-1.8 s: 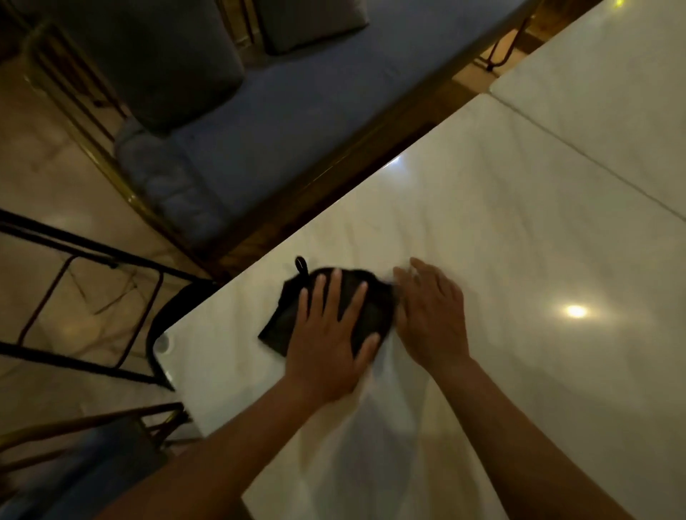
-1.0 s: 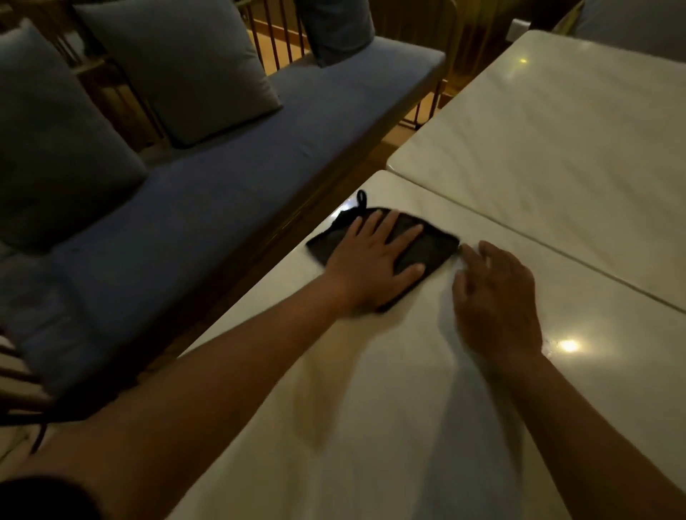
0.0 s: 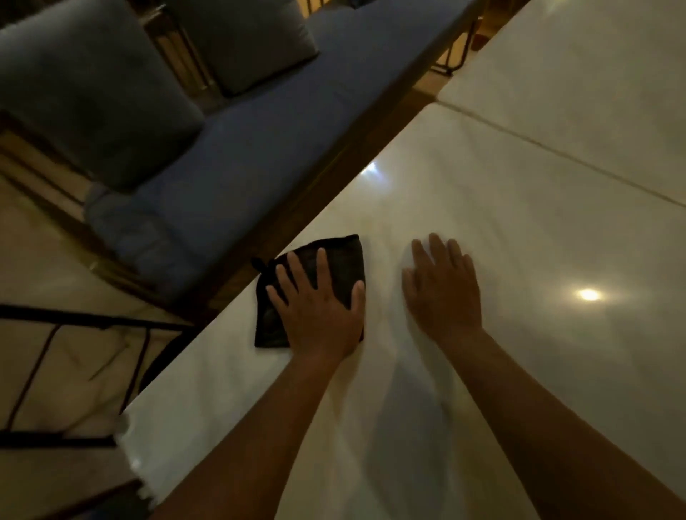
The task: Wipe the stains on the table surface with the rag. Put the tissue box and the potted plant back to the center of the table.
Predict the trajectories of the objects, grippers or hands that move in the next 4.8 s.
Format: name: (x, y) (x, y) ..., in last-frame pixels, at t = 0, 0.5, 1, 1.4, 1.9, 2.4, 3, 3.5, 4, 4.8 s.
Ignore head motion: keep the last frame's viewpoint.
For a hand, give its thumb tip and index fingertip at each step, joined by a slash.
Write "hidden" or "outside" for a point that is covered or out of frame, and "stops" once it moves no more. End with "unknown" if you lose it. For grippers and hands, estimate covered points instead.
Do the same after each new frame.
dark cleaning rag: (313, 292) (176, 452) (166, 497) outside outside outside outside outside outside outside
left hand: (357, 282)/(317, 253) (211, 437)/(172, 405) outside/(129, 483) outside outside outside outside outside outside outside
right hand: (410, 272)/(420, 247) (282, 465)/(287, 440) (203, 515)/(220, 500) outside outside outside outside outside outside outside

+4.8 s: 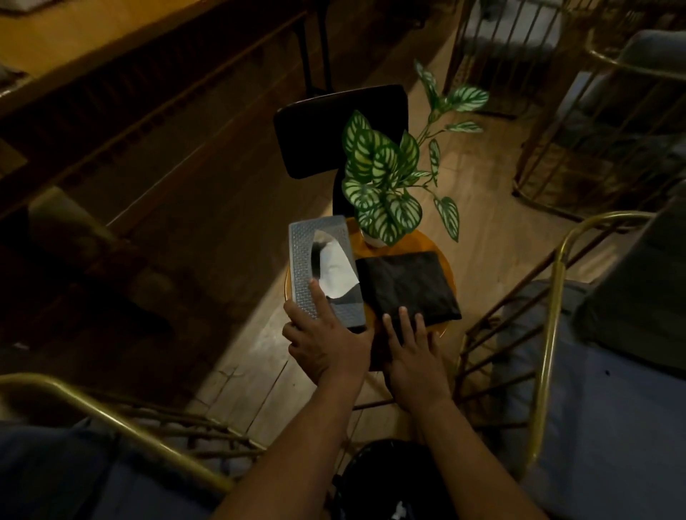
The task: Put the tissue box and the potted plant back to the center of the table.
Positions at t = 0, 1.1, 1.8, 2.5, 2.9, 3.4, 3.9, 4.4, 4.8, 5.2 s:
gray tissue box: (326, 273) (372, 493) hidden hidden hidden hidden hidden hidden hidden hidden
left hand: (376, 318)/(309, 281) outside unknown
right hand: (386, 360)/(389, 323) outside unknown

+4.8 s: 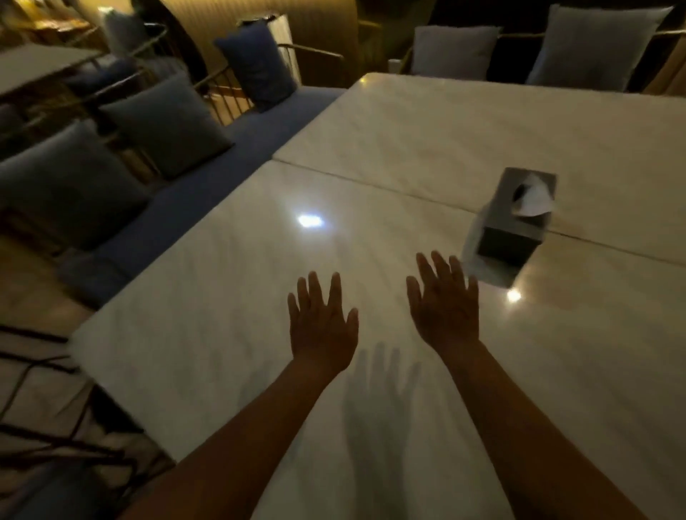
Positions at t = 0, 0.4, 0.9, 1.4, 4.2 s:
leafy plant in white pot: outside outside outside outside (122, 211)
left hand: (353, 305)/(332, 270) (160, 328)/(130, 297) outside outside (101, 268)/(92, 243)
right hand: (412, 279)/(421, 255) (204, 301)/(216, 272) (7, 326)/(21, 301) outside (111, 265)/(148, 234)

